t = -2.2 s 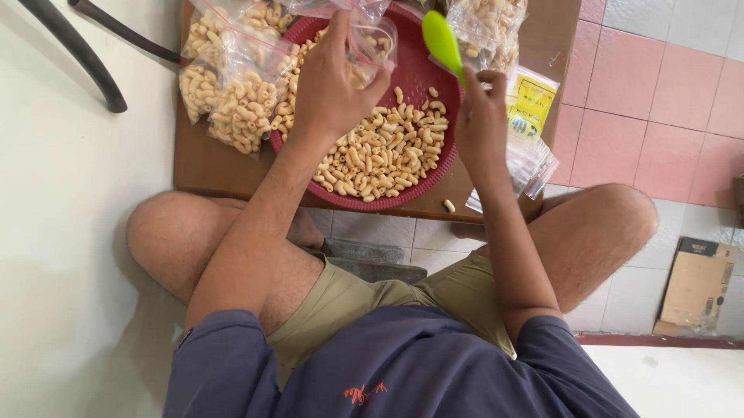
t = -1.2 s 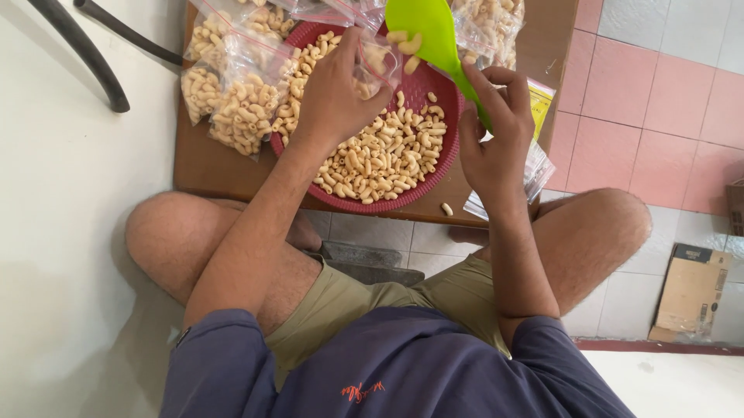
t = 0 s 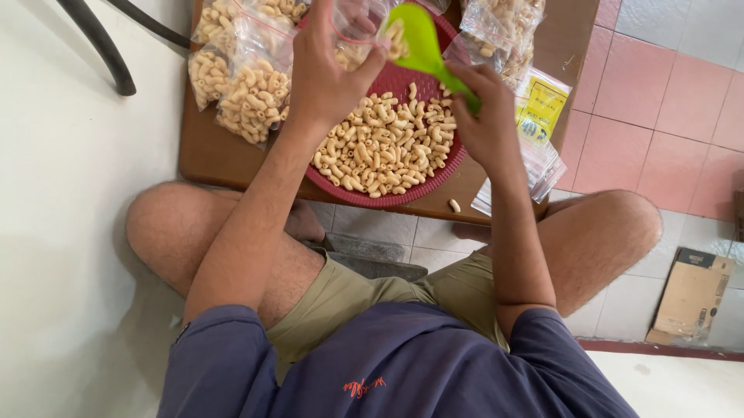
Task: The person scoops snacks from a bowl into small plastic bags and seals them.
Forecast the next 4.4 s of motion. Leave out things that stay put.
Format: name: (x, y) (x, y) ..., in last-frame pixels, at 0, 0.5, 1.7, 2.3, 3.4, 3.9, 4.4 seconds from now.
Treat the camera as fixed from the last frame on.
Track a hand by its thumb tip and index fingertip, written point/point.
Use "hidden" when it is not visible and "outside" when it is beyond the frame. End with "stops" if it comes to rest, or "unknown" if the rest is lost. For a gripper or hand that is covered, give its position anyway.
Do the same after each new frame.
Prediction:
green plastic spoon: (431, 60) (479, 31) (464, 37) (476, 35) (416, 75) (442, 55) (448, 42)
small clear zip bag: (359, 35) (385, 40) (375, 43) (378, 31) (350, 36) (363, 33) (381, 51)
left hand: (379, 44)/(361, 5) (406, 58)/(384, 10) (397, 59)/outside (407, 46)/outside (375, 40)/outside (383, 45)/outside (399, 72)/(386, 26)
right hand: (457, 96)/(444, 63) (504, 91)/(500, 46) (491, 80)/(485, 41) (505, 84)/(495, 40) (446, 102)/(429, 72) (472, 87)/(459, 62) (480, 90)/(474, 55)

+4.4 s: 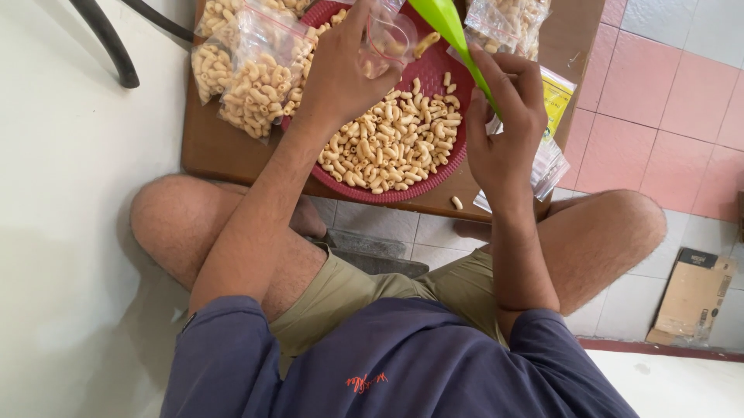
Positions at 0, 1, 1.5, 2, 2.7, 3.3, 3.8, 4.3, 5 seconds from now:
green plastic spoon: (453, 37) (406, 95) (467, 40) (463, 67) (459, 59) (473, 45) (458, 57) (408, 97) (480, 45)
small clear zip bag: (386, 46) (345, 43) (386, 45) (368, 34) (382, 49) (394, 53) (369, 44) (339, 34) (392, 53)
left hand: (404, 68)/(391, 21) (378, 26)/outside (401, 60)/(388, 11) (393, 43)/(372, 24) (400, 64)/(382, 7) (412, 72)/(396, 36) unknown
right hand: (485, 86)/(480, 51) (433, 112)/(416, 93) (495, 88)/(491, 46) (490, 95)/(477, 66) (494, 92)/(477, 62) (504, 89)/(496, 50) (483, 92)/(476, 61) (439, 118)/(423, 97) (507, 90)/(502, 48)

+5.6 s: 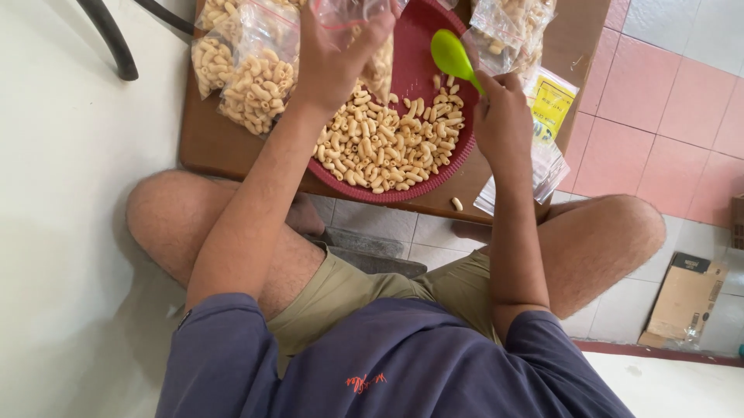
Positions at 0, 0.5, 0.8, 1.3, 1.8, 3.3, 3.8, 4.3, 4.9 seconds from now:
green plastic spoon: (462, 65) (415, 95) (469, 56) (489, 35) (392, 101) (357, 117) (445, 71) (416, 82) (471, 52)
small clear zip bag: (360, 35) (351, 40) (383, 38) (393, 38) hidden (323, 27) (331, 25) (338, 22) (390, 51)
left hand: (393, 20)/outside (386, 19)/outside (404, 57)/(394, 21) (414, 59)/(405, 25) unknown
right hand: (485, 97)/(479, 67) (446, 117)/(429, 98) (497, 94)/(484, 60) (512, 81)/(506, 39) (419, 118)/(402, 99) (394, 129)/(369, 120) (471, 98)/(459, 77) (449, 103)/(431, 88) (506, 86)/(492, 54)

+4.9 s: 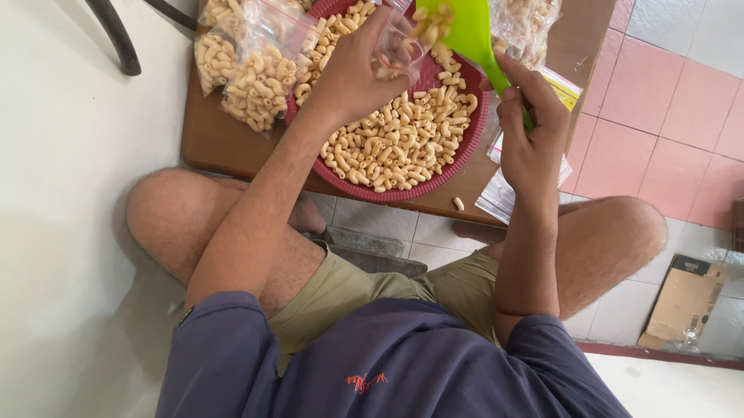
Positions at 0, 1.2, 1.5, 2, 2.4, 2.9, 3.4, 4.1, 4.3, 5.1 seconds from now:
green plastic spoon: (480, 53) (416, 86) (475, 49) (493, 33) (427, 72) (442, 61) (490, 32) (399, 84) (432, 60) (519, 25)
small clear zip bag: (398, 51) (358, 24) (376, 31) (395, 38) (372, 23) (368, 24) (393, 37) (358, 16) (362, 17) (407, 11)
left hand: (414, 74)/(411, 39) (391, 22)/outside (399, 48)/(387, 5) (415, 59)/(409, 20) (402, 33)/(383, 9) (392, 36)/outside (413, 59)/(406, 16) (385, 20)/outside (387, 27)/outside (436, 25)/outside
right hand: (514, 89)/(501, 56) (451, 107)/(433, 91) (504, 86)/(490, 57) (512, 75)/(508, 42) (450, 107)/(439, 82) (475, 95)/(457, 73) (512, 80)/(511, 41) (429, 108)/(414, 88) (460, 95)/(446, 71) (545, 90)/(545, 48)

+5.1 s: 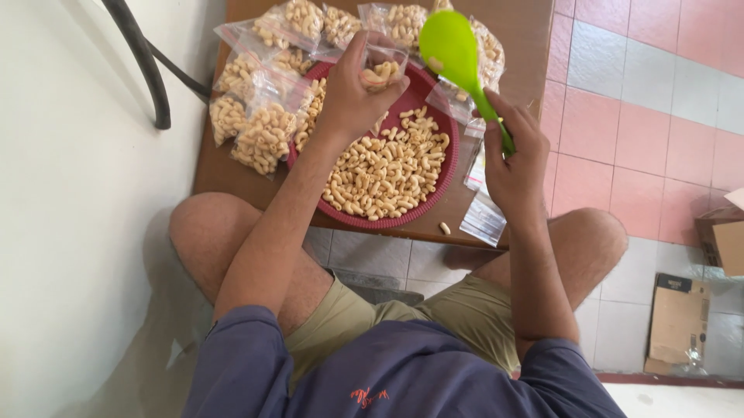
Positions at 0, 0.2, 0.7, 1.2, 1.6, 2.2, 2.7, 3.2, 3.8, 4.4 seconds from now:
green plastic spoon: (465, 77) (448, 86) (448, 104) (436, 122) (430, 134) (442, 124) (455, 106) stops
small clear zip bag: (382, 72) (381, 59) (400, 75) (412, 78) (419, 101) (406, 126) (406, 123) (402, 117) (400, 118) (409, 107)
left hand: (405, 81)/(393, 51) (406, 68)/(391, 37) (430, 83)/(409, 47) (437, 87)/(420, 54) (448, 117)/(425, 86) (427, 143)/(411, 111) (425, 142)/(406, 116) (422, 136)/(401, 114) (423, 135)/(400, 109) (428, 119)/(411, 101)
right hand: (492, 121)/(487, 91) (486, 121)/(471, 98) (468, 137)/(458, 117) (462, 145)/(448, 126) (457, 148)/(444, 137) (463, 138)/(454, 130) (473, 130)/(467, 114) (476, 130)/(471, 113) (477, 129)/(473, 110) (470, 143)/(465, 122)

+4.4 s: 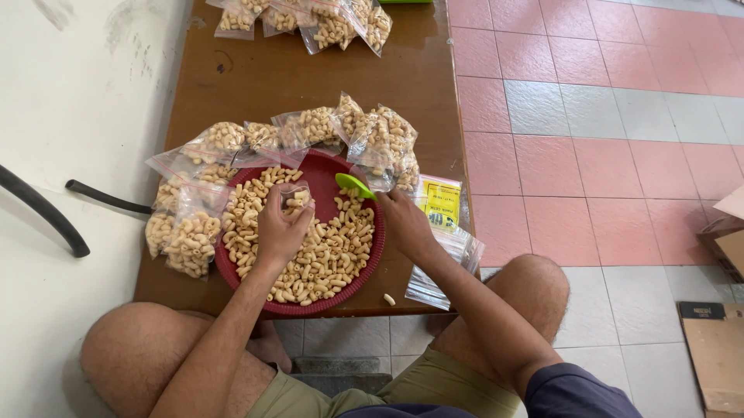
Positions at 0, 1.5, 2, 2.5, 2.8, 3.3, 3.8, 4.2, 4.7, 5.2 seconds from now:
green plastic spoon: (358, 188) (356, 184) (340, 225) (354, 192) (333, 190) (354, 186) (318, 223) (332, 196) (329, 182) (344, 188)
small clear zip bag: (295, 200) (299, 204) (291, 204) (298, 206) (299, 208) (288, 198) (258, 196) (271, 198) (292, 204) (276, 197)
left hand: (315, 207)/(299, 194) (320, 214)/(300, 197) (314, 207)/(295, 192) (317, 209)/(299, 192) (323, 216)/(302, 195) (305, 202)/(290, 184) (275, 194)/(256, 182) (288, 203)/(270, 188) (307, 212)/(291, 196) (295, 200)/(273, 183)
right hand: (382, 217)/(374, 198) (382, 204)/(371, 190) (368, 229)/(358, 221) (384, 207)/(370, 194) (370, 207)/(354, 192) (380, 203)/(371, 187) (343, 227)/(333, 220) (358, 207)/(348, 200) (360, 203)/(350, 186) (369, 209)/(357, 191)

